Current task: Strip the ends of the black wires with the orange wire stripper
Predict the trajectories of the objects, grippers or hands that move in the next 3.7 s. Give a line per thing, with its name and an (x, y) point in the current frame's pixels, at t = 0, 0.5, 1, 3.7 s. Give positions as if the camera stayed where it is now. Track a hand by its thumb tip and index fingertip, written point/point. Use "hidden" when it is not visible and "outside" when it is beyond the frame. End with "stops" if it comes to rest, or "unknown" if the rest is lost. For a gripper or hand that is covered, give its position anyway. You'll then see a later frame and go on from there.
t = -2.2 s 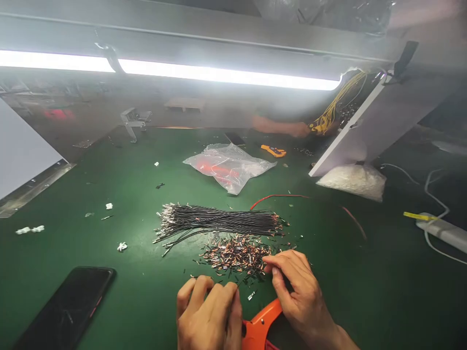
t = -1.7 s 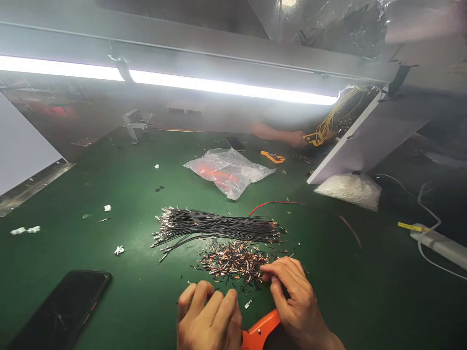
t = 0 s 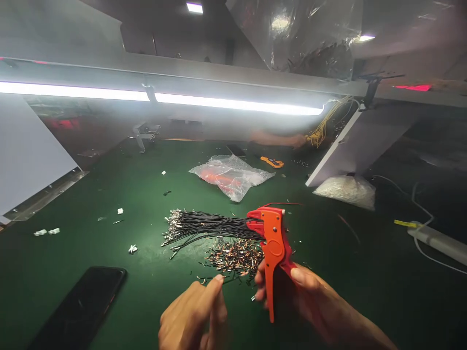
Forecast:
orange wire stripper: (274, 251) (281, 281) (271, 301) (264, 286)
short black wire piece: (231, 280) (236, 280) hidden (243, 288)
left hand: (211, 288)/(220, 284) (219, 286)/(229, 284) (233, 298)/(242, 304) (230, 294)/(239, 296)
right hand: (294, 279)/(266, 279) outside/(258, 310) outside/(252, 331) (274, 332)/(261, 342)

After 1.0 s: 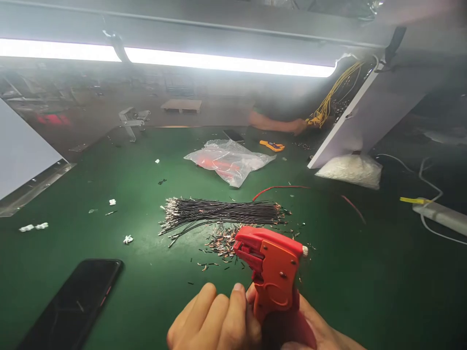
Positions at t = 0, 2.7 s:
orange wire stripper: (277, 288) (269, 272)
left hand: (234, 287)/(244, 293) (231, 282)/(241, 283)
right hand: outside/(256, 320) (282, 321)/(267, 329)

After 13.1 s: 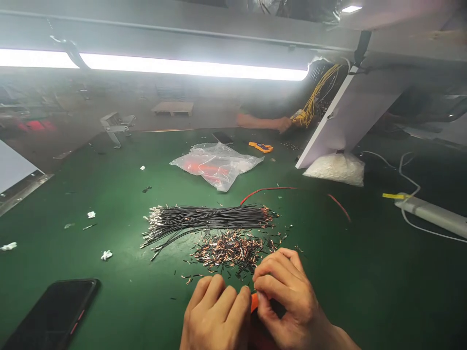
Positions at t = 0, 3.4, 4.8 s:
orange wire stripper: (254, 305) (254, 305) (257, 257)
right hand: (265, 289)/(261, 299) (263, 271)/(251, 266) (281, 322)/(248, 293)

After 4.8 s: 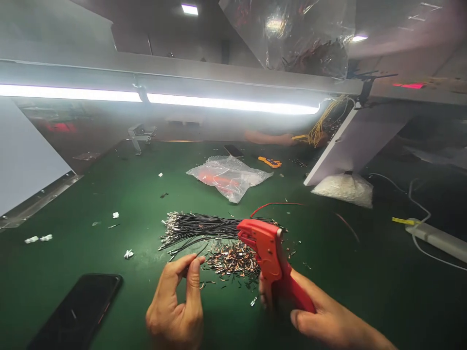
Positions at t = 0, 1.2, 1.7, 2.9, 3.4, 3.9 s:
short black wire piece: (205, 255) (239, 274) (234, 278) (232, 271) (242, 280) (240, 280)
left hand: (196, 261)/(195, 256) (226, 281)/(238, 279) (234, 284)/(241, 279) (227, 279)/(231, 277) (244, 276)/(236, 279) (238, 276)/(237, 284)
right hand: (295, 327)/(265, 297) (278, 312)/(246, 273) (288, 310)/(248, 266) (286, 312)/(248, 267) (289, 327)/(247, 288) (287, 317)/(250, 285)

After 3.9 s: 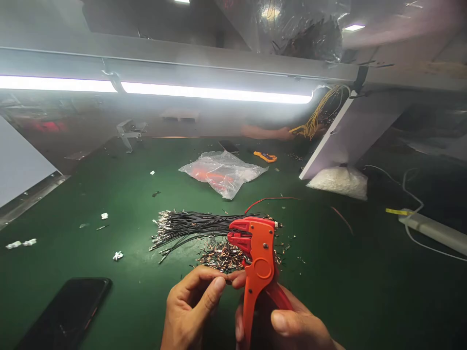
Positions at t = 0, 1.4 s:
short black wire piece: (228, 281) (216, 278)
left hand: (226, 277)/(226, 284) (210, 268)/(213, 270)
right hand: (276, 319)/(239, 285) (275, 332)/(233, 284)

